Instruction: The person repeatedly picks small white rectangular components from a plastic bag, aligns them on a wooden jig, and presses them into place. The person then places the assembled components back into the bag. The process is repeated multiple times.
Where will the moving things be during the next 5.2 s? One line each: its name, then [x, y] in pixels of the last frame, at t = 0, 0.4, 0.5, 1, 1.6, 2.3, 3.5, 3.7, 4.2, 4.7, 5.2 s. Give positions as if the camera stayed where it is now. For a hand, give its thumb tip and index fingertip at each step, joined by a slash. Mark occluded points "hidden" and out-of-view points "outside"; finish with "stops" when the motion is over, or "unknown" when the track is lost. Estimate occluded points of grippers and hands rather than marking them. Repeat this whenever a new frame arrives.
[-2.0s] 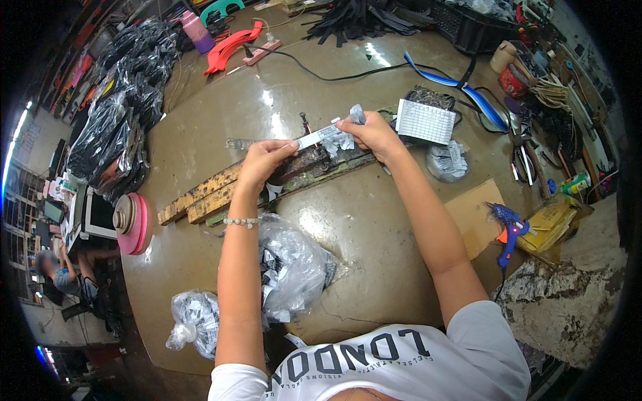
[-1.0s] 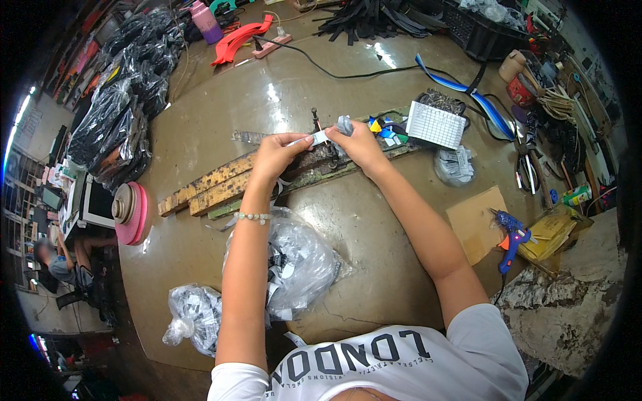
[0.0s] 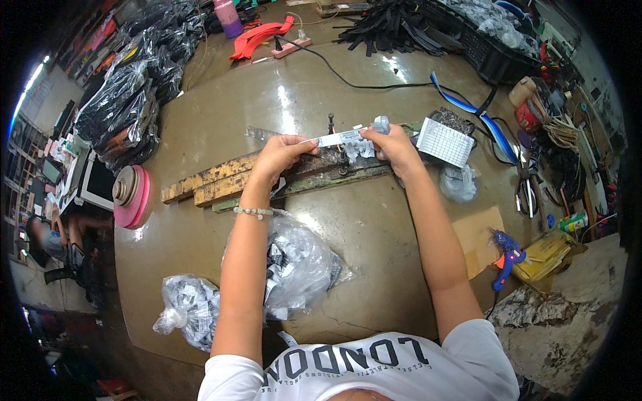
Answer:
printed label strip: [336, 139] [334, 143] [327, 142] [333, 139] [330, 143] [343, 134] [282, 155] [251, 182] [263, 251] [267, 238] [273, 243]
bunch of cut labels: [381, 125] [376, 130] [381, 125] [361, 129] [360, 133] [383, 118] [348, 122] [307, 195] [304, 210] [299, 214] [331, 210]
left hand: [315, 143]/[316, 148] [317, 145]/[318, 147] [316, 144]/[316, 147] [323, 142]/[324, 143] [321, 143]/[320, 145] [322, 139]/[325, 141] [278, 68]/[275, 85] [184, 89]/[193, 111] [211, 223]/[229, 242] [235, 217]/[254, 226] [277, 251]/[266, 235]
right hand: [362, 131]/[367, 134] [360, 135]/[365, 137] [366, 128]/[367, 133] [344, 133]/[346, 137] [342, 136]/[345, 140] [362, 127]/[371, 131] [336, 143]/[326, 142] [289, 221]/[287, 212] [293, 236]/[300, 233] [277, 240]/[280, 235] [303, 237]/[303, 226]

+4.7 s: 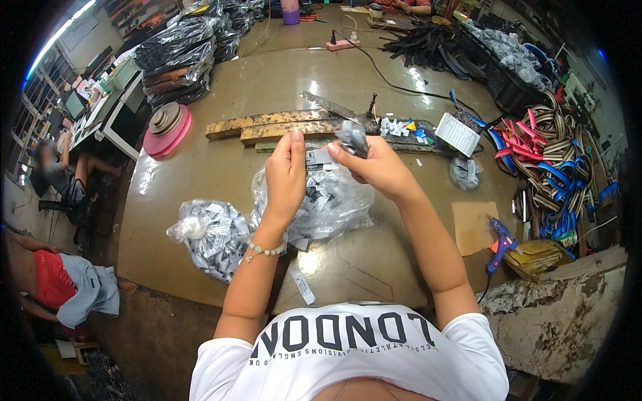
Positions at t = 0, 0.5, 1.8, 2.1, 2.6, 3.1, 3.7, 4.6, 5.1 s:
printed label strip: [318, 156] [323, 161] [350, 125] [373, 111] [370, 117] [368, 119] [375, 114] [374, 112] hidden
bunch of cut labels: [352, 138] [374, 143] [394, 113] [399, 99] [393, 106] [396, 112] [408, 108] [416, 103] [490, 163]
left hand: [298, 133]/[305, 151] [325, 167]/[317, 155] [362, 123]/[357, 124] [368, 109]/[364, 112] [366, 114]/[361, 118] [364, 116]/[359, 119] [359, 112]/[358, 118] [357, 117]/[353, 122] [308, 199]/[306, 178]
right hand: [331, 154]/[330, 156] [349, 158]/[349, 154] [373, 125]/[372, 125] [386, 101]/[384, 107] [378, 111]/[382, 118] [382, 116]/[387, 123] [393, 115]/[394, 119] [398, 111]/[399, 115] [480, 165]/[481, 169]

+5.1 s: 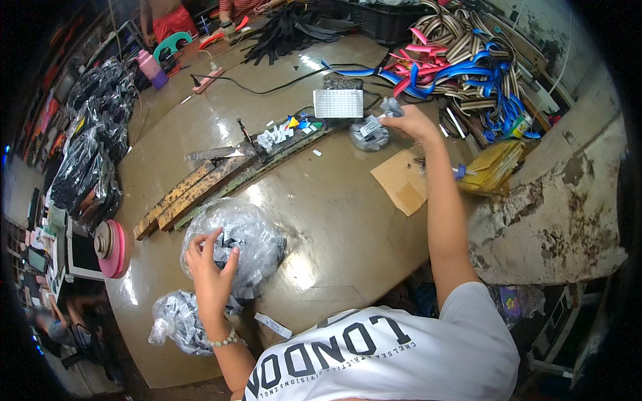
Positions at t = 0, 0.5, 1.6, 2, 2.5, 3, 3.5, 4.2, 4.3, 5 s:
large clear bag of labels: [239, 247] [239, 247] [239, 247] [239, 247] [233, 242] [210, 273] [225, 274] [265, 304] [267, 300] [294, 289]
left hand: [230, 253]/[217, 237] [213, 272]/[204, 260] [193, 289]/[187, 279] [205, 277]/[201, 269] [202, 282]/[199, 270] [148, 312]/[147, 304] [120, 277]/[124, 273] [303, 292]/[283, 249] [305, 293]/[286, 251] [297, 286]/[296, 269]
right hand: [380, 116]/[385, 119] [375, 112]/[383, 118] [363, 143]/[359, 133] [293, 328]/[278, 325] [232, 298]/[226, 291] [262, 266]/[254, 234] [313, 311]/[270, 219] [258, 319]/[210, 278] [270, 316]/[225, 272] [286, 299]/[257, 274]

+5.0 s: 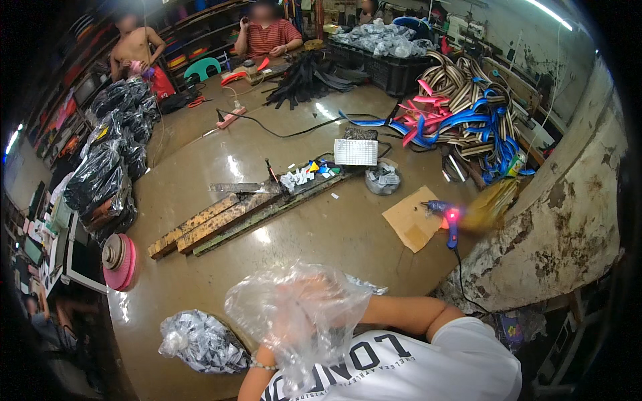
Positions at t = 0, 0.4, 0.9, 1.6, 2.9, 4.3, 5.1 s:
large clear bag of labels: [311, 316] [320, 308] [319, 301] [310, 305] [303, 316] [312, 316] hidden
left hand: [312, 315]/[312, 300] [327, 324]/[330, 314] [326, 302]/[328, 289] [310, 319]/[309, 305] [314, 310]/[304, 298] [287, 333]/[288, 321] [256, 363]/[257, 362]
right hand: [308, 321]/[281, 298] [322, 326]/[307, 310] [331, 286]/[328, 298] [387, 207]/[384, 227] [319, 299]/[298, 281] [319, 296]/[309, 289] [387, 288]/[376, 294]

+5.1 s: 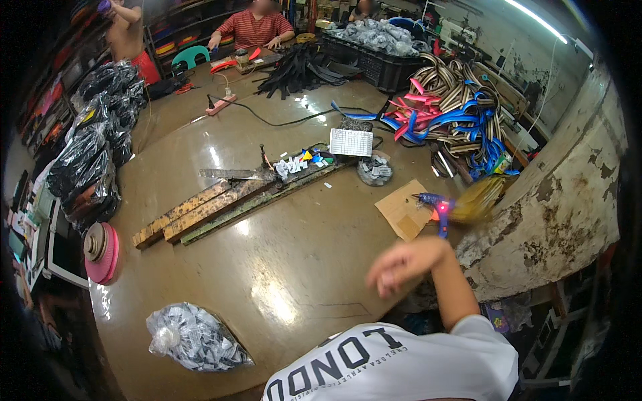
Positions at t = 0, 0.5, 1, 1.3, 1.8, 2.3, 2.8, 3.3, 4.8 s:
smaller clear bag of labels: [197, 337] [197, 337] [197, 337] [197, 337] [197, 337] [197, 337] [199, 337] [256, 318] [264, 293]
left hand: [244, 358]/[245, 357] [248, 349]/[249, 348] [245, 352]/[246, 350] [245, 347]/[246, 344] [239, 364]/[238, 360] [158, 367]/[141, 355] [184, 357]/[173, 335] [224, 338]/[227, 335] [304, 388]/[296, 340]
right hand: [386, 276]/[373, 282] [386, 299]/[386, 292] [382, 312]/[379, 303] [382, 315]/[381, 306] [385, 309]/[384, 300] [389, 313]/[387, 303] [401, 326]/[401, 325] [241, 322]/[230, 311] [140, 210]/[147, 198]

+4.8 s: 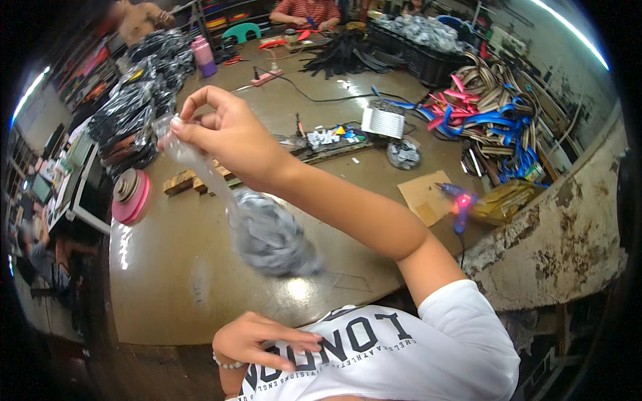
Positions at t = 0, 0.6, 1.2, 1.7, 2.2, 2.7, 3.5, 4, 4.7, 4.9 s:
smaller clear bag of labels: [269, 236] [249, 247] [261, 249] [258, 263] [246, 263] [234, 244] [251, 252] [253, 244] stops
black and white label ribbon: hidden hidden hidden hidden hidden hidden hidden [235, 246] [240, 241] [228, 227]
left hand: [280, 339]/[287, 289] [245, 262]/[239, 241] [224, 251]/[218, 244] [211, 248]/[214, 240] [196, 261]/[186, 224] [171, 230]/[176, 216] [199, 255]/[202, 247] [222, 255]/[225, 240] [227, 246]/[230, 233] [213, 231]/[215, 216]
right hand: [175, 132]/[183, 125] [262, 277]/[240, 259] [278, 200]/[267, 201] [256, 221]/[254, 229] [268, 178]/[252, 188] [279, 219]/[276, 189] [285, 177]/[287, 153] [262, 265]/[252, 254] [251, 247]/[251, 237] [257, 224]/[255, 220]

